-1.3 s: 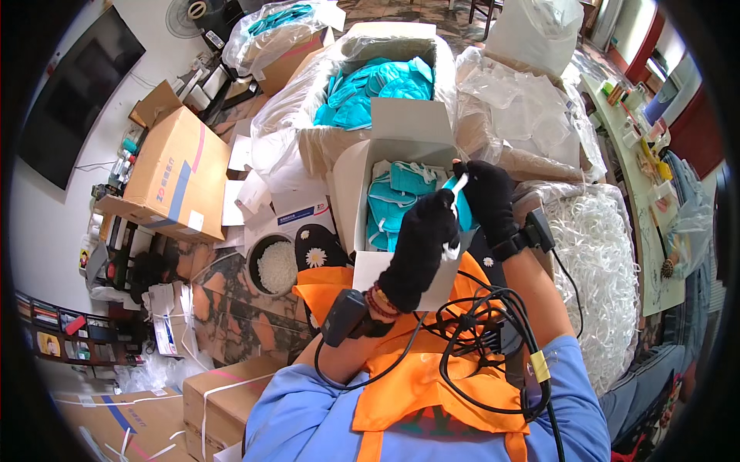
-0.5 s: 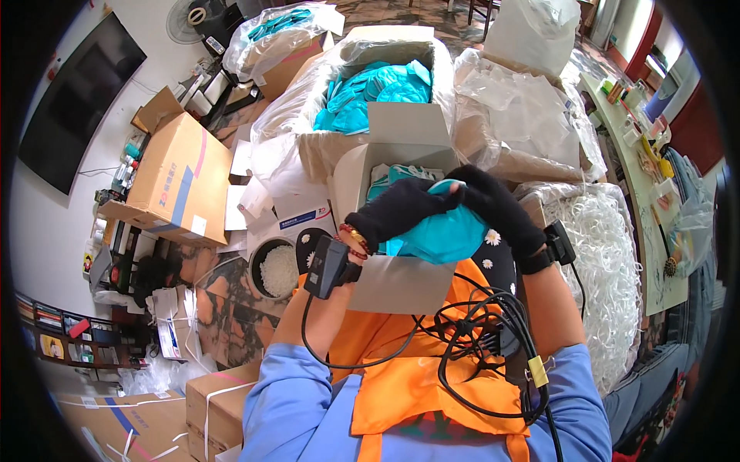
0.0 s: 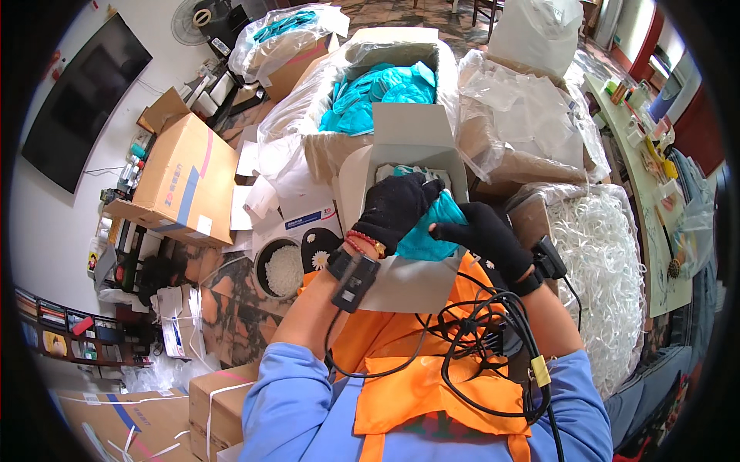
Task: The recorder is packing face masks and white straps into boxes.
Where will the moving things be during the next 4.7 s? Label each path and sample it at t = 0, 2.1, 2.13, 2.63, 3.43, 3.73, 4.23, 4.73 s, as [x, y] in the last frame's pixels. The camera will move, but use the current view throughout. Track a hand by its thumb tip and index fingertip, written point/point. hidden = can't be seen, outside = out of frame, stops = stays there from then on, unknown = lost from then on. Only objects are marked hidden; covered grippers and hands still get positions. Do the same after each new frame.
teal face mask: [432, 229] [425, 245] stops
bunch of white straps: hidden [383, 112] [384, 113] [417, 182] [442, 191] [451, 197] [432, 194] [455, 192]
left hand: [429, 195]/[428, 187] [379, 93]/[394, 100] [379, 95]/[397, 100] [427, 194]/[429, 169] [387, 179]/[402, 172] [397, 197]/[400, 190] [396, 168]/[396, 158] [438, 204]/[450, 192]
right hand: [437, 228]/[443, 227] [467, 186]/[454, 191] [467, 185]/[453, 189] [478, 179]/[467, 177] [445, 197]/[438, 178] [455, 188]/[445, 175] [434, 200]/[419, 208] [467, 169]/[438, 167]

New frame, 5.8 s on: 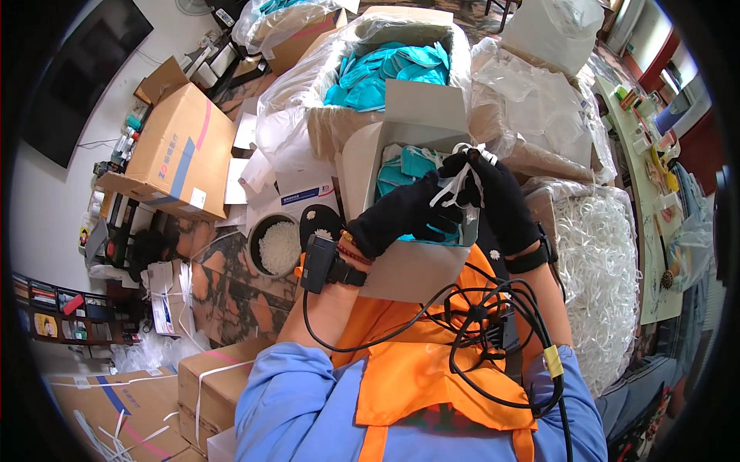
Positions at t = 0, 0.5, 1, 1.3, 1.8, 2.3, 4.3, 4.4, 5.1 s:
bunch of white straps: [461, 178] [459, 182] [462, 173] [454, 190] [450, 226] [506, 211] [487, 185] stops
left hand: [439, 176]/[459, 197] [442, 180]/[456, 182] [443, 215]/[447, 203] [433, 209]/[430, 205] [417, 225]/[415, 227] [387, 159]/[394, 165] [462, 203]/[459, 229] [459, 197]/[456, 227] [472, 208]/[472, 199]
right hand: [476, 155]/[455, 161] [471, 159]/[452, 167] [460, 172]/[443, 180] [440, 204]/[447, 200] [434, 242]/[437, 237] [514, 211]/[503, 207] [512, 164]/[498, 170] [512, 165]/[498, 170] [486, 175]/[476, 177]

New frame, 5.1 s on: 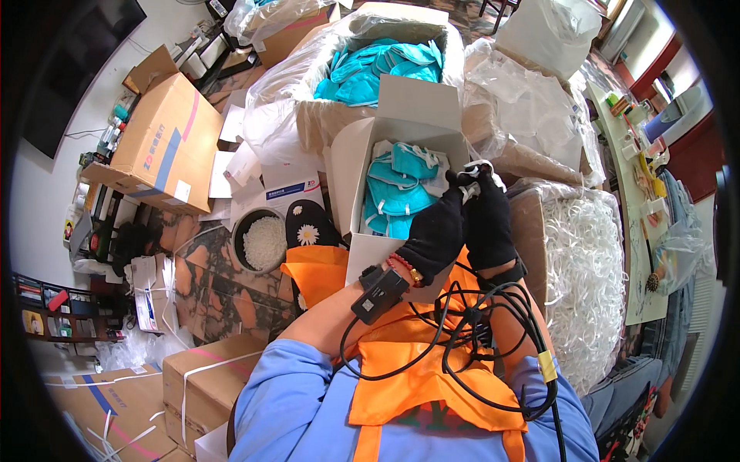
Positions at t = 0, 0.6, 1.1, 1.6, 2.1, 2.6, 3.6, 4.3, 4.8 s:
bunch of white straps: [476, 179] [485, 185] [480, 192] [488, 175] [489, 248] [488, 252] [470, 227] [474, 229] [470, 214]
left hand: [464, 206]/[463, 198] [457, 210]/[457, 223] [451, 176]/[472, 217] [458, 216]/[457, 215] [435, 260]/[425, 263] [405, 261]/[396, 275] [442, 239]/[437, 235] [431, 243]/[435, 229] [441, 228]/[446, 221]
right hand: [479, 174]/[469, 176] [493, 175]/[483, 169] [492, 168]/[481, 163] [473, 183]/[468, 180] [463, 268]/[458, 260] [472, 274]/[467, 262] [452, 238]/[449, 238] [452, 248]/[450, 238] [453, 218]/[461, 225]

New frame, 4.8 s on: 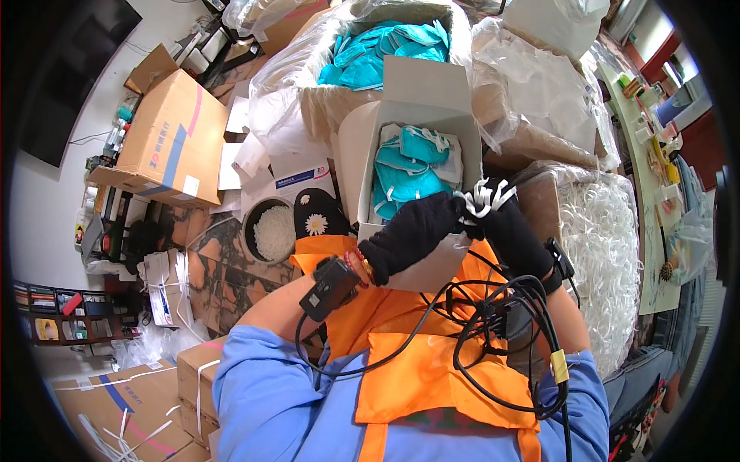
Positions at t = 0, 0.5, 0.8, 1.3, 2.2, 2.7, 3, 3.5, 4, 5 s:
bunch of white straps: [482, 200] [507, 213] [631, 234] hidden hidden hidden hidden hidden hidden hidden
stack of teal face masks with straps: [410, 165] [410, 165] [410, 165] [410, 165] [422, 163] [428, 134] [422, 139] [428, 146] [447, 175] [459, 155]
left hand: [452, 216]/[458, 208] [426, 203]/[428, 207] [286, 188]/[293, 192] [250, 225]/[248, 219] [409, 203]/[423, 151] [414, 133]/[419, 123] [403, 140]/[403, 132] [419, 159]/[422, 142] [388, 129]/[393, 122] [433, 172]/[431, 147]
right hand: [465, 204]/[473, 212] [521, 229]/[510, 212] [620, 221]/[619, 221] [645, 244]/[655, 217] [636, 242]/[642, 229] [595, 209]/[599, 193] [505, 181]/[508, 167] [442, 177]/[448, 159] [469, 177]/[466, 153] [472, 151]/[470, 141]

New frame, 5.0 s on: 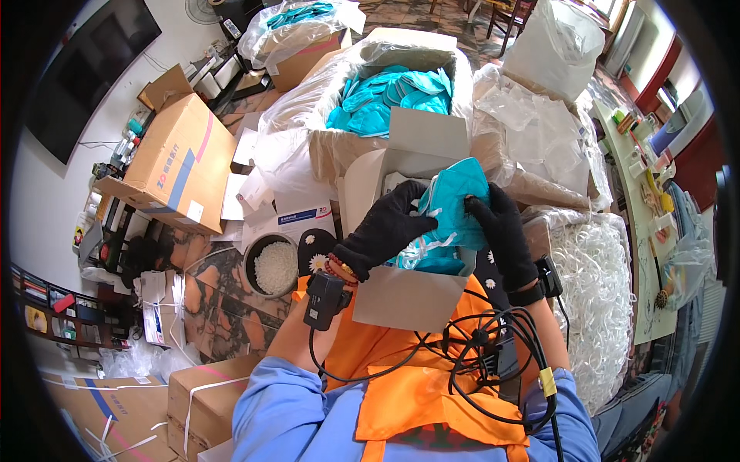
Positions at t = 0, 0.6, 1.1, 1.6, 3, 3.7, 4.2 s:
stack of teal face masks with straps: [457, 206] [481, 211] [466, 212] [498, 205] [527, 193] [531, 215] [459, 248]
left hand: [433, 220]/[432, 197] [381, 191]/[378, 186] [460, 217]/[450, 220] [376, 177]/[362, 159] [426, 240]/[428, 250] [412, 229]/[413, 233] [428, 245]/[434, 239]
right hand: [469, 202]/[467, 192] [508, 190]/[494, 193] [493, 196]/[482, 201] [500, 209]/[502, 190] [537, 192]/[526, 180] [544, 222]/[525, 194] [471, 259]/[456, 222]

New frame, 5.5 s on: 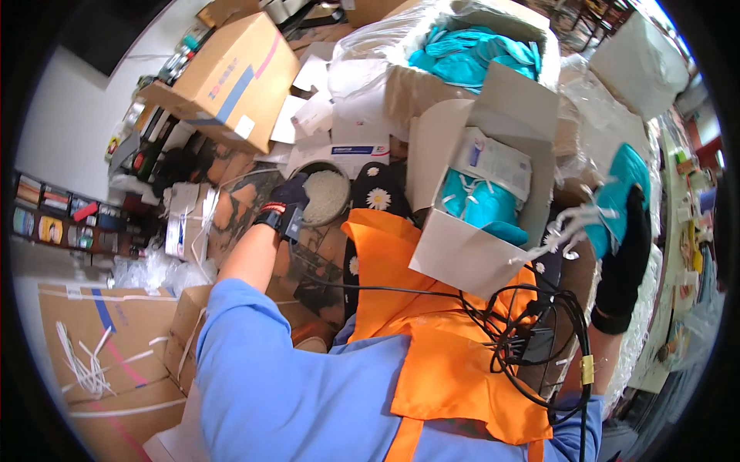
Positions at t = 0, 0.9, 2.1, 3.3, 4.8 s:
stack of teal face masks with straps: [619, 202] [610, 168] [525, 226] [537, 263] [562, 285]
left hand: [306, 192]/[304, 183] [523, 227]/[530, 229] [501, 232]/[496, 233] [472, 276]/[470, 269] [445, 283]/[439, 280]
right hand: [625, 214]/[632, 185] [633, 152]/[620, 144] [541, 237]/[535, 204] [545, 247]/[528, 234] [564, 269]/[553, 252]

